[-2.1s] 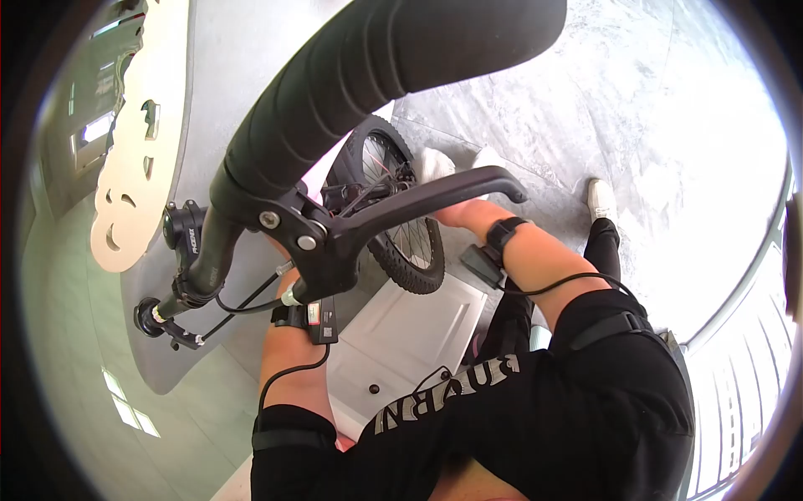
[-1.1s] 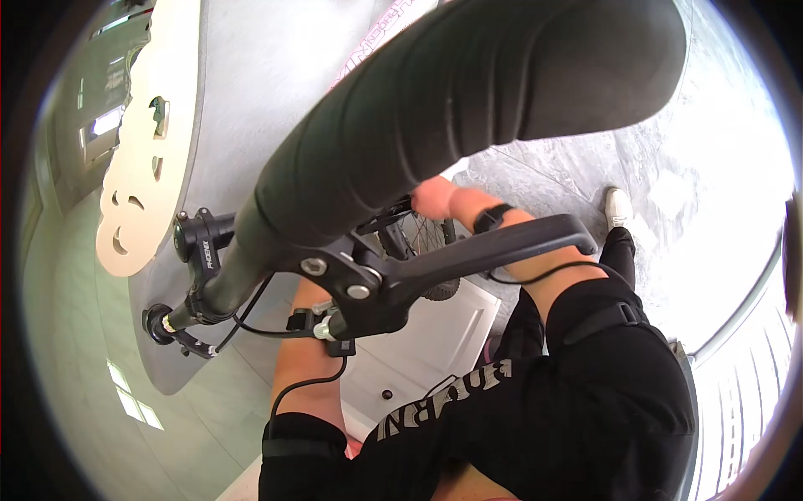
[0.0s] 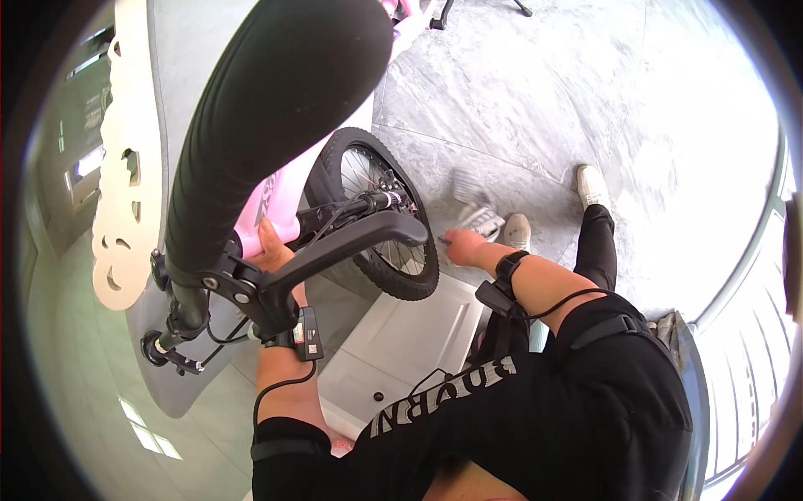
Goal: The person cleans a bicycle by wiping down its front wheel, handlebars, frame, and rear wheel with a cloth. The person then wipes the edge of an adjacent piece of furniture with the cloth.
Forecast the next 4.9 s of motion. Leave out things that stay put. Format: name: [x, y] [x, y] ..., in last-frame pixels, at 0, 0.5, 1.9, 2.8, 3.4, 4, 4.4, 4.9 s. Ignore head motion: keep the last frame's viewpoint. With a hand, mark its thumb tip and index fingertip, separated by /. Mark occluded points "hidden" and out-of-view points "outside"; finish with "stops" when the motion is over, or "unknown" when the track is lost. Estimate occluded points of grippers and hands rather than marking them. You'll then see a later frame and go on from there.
grey-white cloth: [477, 210] [432, 237] [406, 167] [409, 168] [422, 168] [422, 158] [408, 151] [406, 160]
pink bicycle: [286, 182] [303, 137] [351, 89] stops
left hand: [261, 224]/[259, 221] [266, 224]/[256, 222] [403, 207]/[396, 195] [417, 201]/[409, 196] [418, 198]/[421, 190] [413, 181]/[409, 168] [396, 162]/[373, 153] [387, 163]/[377, 160]
right hand: [450, 251]/[446, 245] [432, 300]/[410, 298] [513, 292]/[500, 281] [522, 271]/[511, 264] unknown

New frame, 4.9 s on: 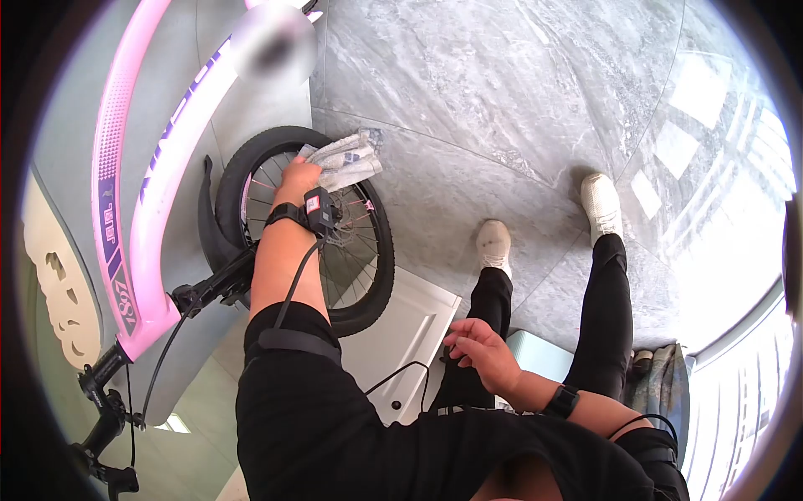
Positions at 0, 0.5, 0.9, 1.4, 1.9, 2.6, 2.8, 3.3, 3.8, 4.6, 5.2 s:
grey-white cloth: [344, 159] [337, 154] [349, 159] [344, 160] [351, 165] [359, 174] [361, 174] [362, 200] [380, 205] [364, 197] [401, 224]
left hand: [316, 168]/[308, 162] [306, 173]/[303, 164] [320, 179]/[321, 165] [314, 188]/[313, 172] [324, 177]/[311, 173] [336, 193]/[333, 190] [336, 193]/[333, 191] [352, 230]/[352, 228] [351, 237]/[354, 226] [340, 241]/[343, 221] [371, 265]/[379, 253]

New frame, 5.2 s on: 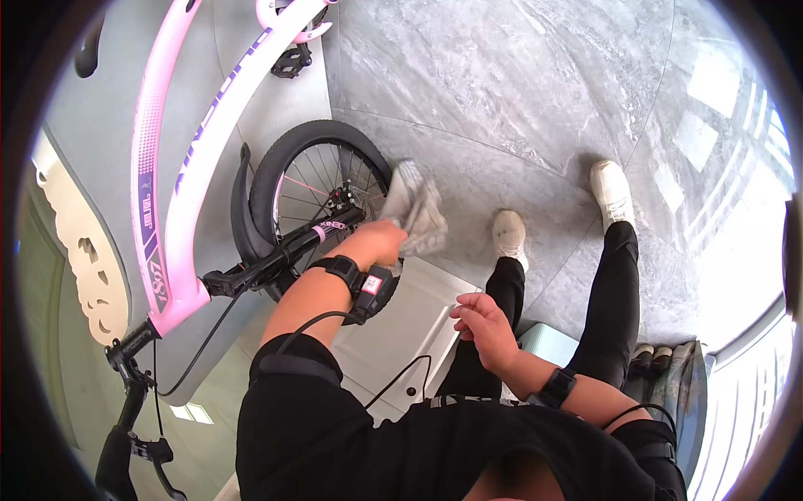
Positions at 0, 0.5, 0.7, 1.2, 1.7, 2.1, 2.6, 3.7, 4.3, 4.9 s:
grey-white cloth: [414, 213] [331, 155] [355, 174] [354, 164] [369, 149] [367, 153] [419, 172] [377, 161] [400, 186] [387, 218]
left hand: [386, 252]/[395, 241] [331, 205]/[326, 193] [341, 196]/[335, 191] [340, 187]/[331, 188] [357, 167]/[342, 167] [352, 171]/[341, 159] [400, 201]/[411, 191] [353, 195]/[352, 188] [387, 229]/[387, 228] [354, 260]/[345, 250]

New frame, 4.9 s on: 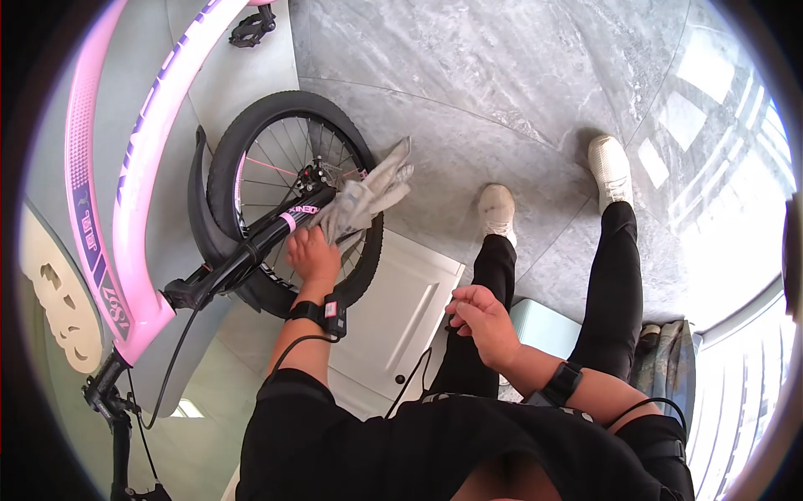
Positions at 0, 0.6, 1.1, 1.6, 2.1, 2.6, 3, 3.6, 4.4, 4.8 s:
grey-white cloth: [364, 198] [390, 227] [368, 173] [364, 148] [375, 156] [373, 193] [356, 184] [373, 183] [375, 208] [372, 223]
left hand: [330, 246]/[319, 236] [361, 258]/[361, 257] [353, 223]/[348, 206] [347, 173]/[338, 162] [364, 198]/[361, 192] [348, 245]/[344, 237] [341, 224]/[323, 224] [348, 232]/[347, 225] [351, 267]/[351, 261] [343, 291]/[345, 283]

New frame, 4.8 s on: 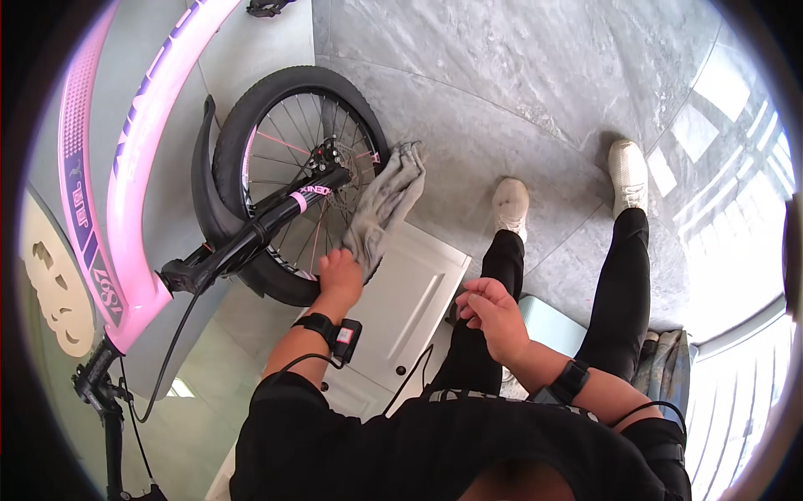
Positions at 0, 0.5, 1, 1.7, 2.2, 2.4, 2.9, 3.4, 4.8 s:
grey-white cloth: [384, 208] [392, 206] [436, 261] [668, 326] [764, 388] hidden hidden hidden hidden
pink bicycle: [138, 128] [138, 128] [138, 128] [138, 128] [138, 128] [138, 128] hidden [110, 98] [190, 86]
left hand: [350, 277]/[352, 269] [361, 253]/[362, 247] [409, 294]/[411, 285] [584, 456]/[631, 400] unknown
right hand: [470, 296]/[465, 286] [475, 297]/[469, 288] [483, 291]/[479, 277] [673, 288]/[657, 256] unknown

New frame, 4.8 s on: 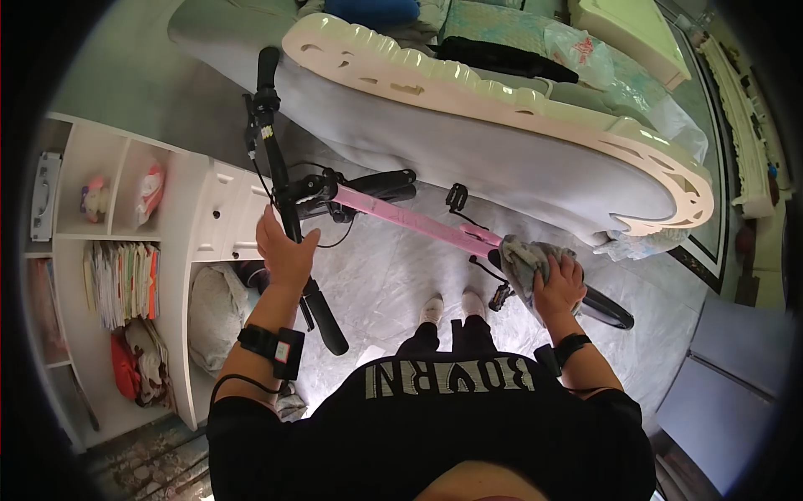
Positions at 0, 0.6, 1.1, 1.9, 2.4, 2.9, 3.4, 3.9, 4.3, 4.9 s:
grey-white cloth: [529, 267] [472, 250] [306, 171] [411, 227] [245, 143] [249, 198] [414, 210] [474, 257] [474, 265] [475, 251]
pink bicycle: [420, 225] [400, 222] [411, 226] [380, 211] [424, 223] [426, 226] [414, 221] stops
left hand: [314, 234]/[269, 207] [314, 241]/[270, 209] [311, 238]/[272, 207] [310, 242]/[271, 210] [309, 242]/[270, 215] [307, 246]/[278, 221] [311, 242]/[270, 215] [262, 158]/[260, 158] [257, 141]/[260, 152] [256, 136]/[263, 148]
right hand: [538, 275]/[551, 257] [474, 250]/[479, 241] [323, 178]/[311, 151] [413, 216]/[405, 194] [268, 157]/[241, 133] [261, 192]/[253, 181] [403, 204]/[393, 200] [469, 254]/[464, 241] [475, 268]/[473, 250] [476, 250]/[472, 234]

